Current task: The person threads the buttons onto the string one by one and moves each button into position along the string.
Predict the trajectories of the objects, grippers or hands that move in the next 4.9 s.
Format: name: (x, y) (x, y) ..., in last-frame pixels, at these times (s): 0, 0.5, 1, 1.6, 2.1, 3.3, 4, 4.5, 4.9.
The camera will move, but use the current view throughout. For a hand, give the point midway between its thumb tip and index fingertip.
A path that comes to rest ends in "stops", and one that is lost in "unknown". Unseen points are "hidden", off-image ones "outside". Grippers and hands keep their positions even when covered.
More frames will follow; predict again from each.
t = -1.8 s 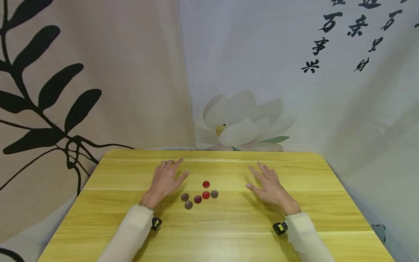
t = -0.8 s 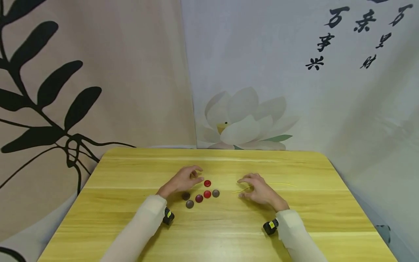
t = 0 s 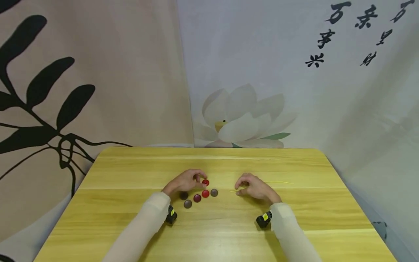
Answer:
red button: (206, 183) (205, 182) (205, 183) (206, 180) (203, 177) (201, 178) (203, 174) (207, 173) (213, 173)
yellow string: (247, 187) (247, 186) (247, 186) (248, 186) (248, 187) (246, 186) (266, 185) (268, 185) (270, 185)
left hand: (204, 183) (203, 184) (203, 184) (203, 182) (200, 177) (197, 175) (198, 171) (202, 170) (208, 171)
right hand: (232, 192) (232, 191) (233, 191) (233, 191) (234, 191) (231, 189) (232, 188) (232, 182) (233, 178)

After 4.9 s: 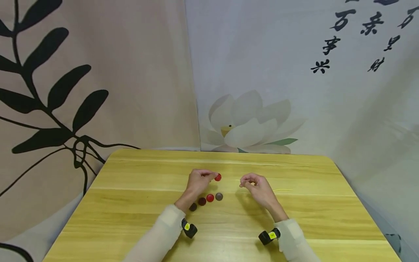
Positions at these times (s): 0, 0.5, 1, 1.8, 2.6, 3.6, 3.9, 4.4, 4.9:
red button: (218, 177) (222, 178) (225, 181) (226, 181) (228, 183) stops
yellow string: (274, 190) (272, 190) (270, 191) (267, 192) (265, 191) (245, 189) (238, 190) stops
left hand: (213, 174) (217, 176) (220, 178) (221, 178) (223, 180) stops
right hand: (238, 182) (235, 181) (232, 182) (231, 183) (229, 185) (227, 183) (223, 185) stops

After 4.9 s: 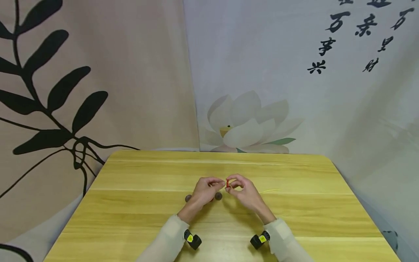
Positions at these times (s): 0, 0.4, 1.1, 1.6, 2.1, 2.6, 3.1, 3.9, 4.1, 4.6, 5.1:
red button: (228, 185) (228, 185) (228, 186) (228, 186) (232, 186) (236, 186) (238, 187) (244, 188) (245, 189) (250, 191) (252, 191)
yellow string: (238, 189) (238, 189) (238, 189) (238, 188) (240, 188) (243, 189) (245, 189) (247, 190) (243, 189) (245, 190) (246, 190)
left hand: (221, 183) (220, 185) (221, 185) (218, 184) (217, 184) (216, 184) (215, 184) (215, 184) (214, 183) stops
right hand: (222, 184) (222, 185) (223, 185) (224, 186) (227, 187) (231, 187) (233, 188) (239, 190) (240, 190) (244, 191) (245, 191)

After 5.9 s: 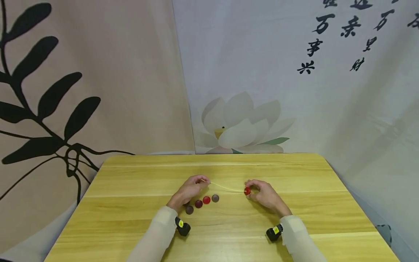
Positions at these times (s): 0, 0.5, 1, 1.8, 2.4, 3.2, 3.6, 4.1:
yellow string: (242, 191) (241, 191) (240, 191) (229, 183) (221, 185) (221, 184) (223, 183) (229, 191)
right hand: (241, 192) (241, 192) (238, 189) (216, 181) (211, 184) (210, 185) (211, 183) (216, 182)

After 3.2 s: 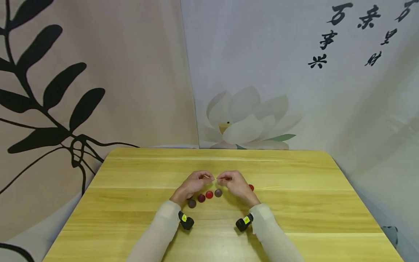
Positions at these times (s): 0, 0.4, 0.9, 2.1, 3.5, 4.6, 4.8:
gray button: (218, 193) (218, 193) (218, 193) (219, 194) (218, 187) (217, 177) (217, 177)
yellow string: (225, 180) (226, 179) (232, 187) (232, 191) (234, 191) (237, 183) (237, 184)
left hand: (210, 178) (209, 176) (212, 183) (215, 192) (213, 188) (211, 177) (211, 177)
right hand: (213, 180) (214, 179) (220, 178) (224, 179) stops

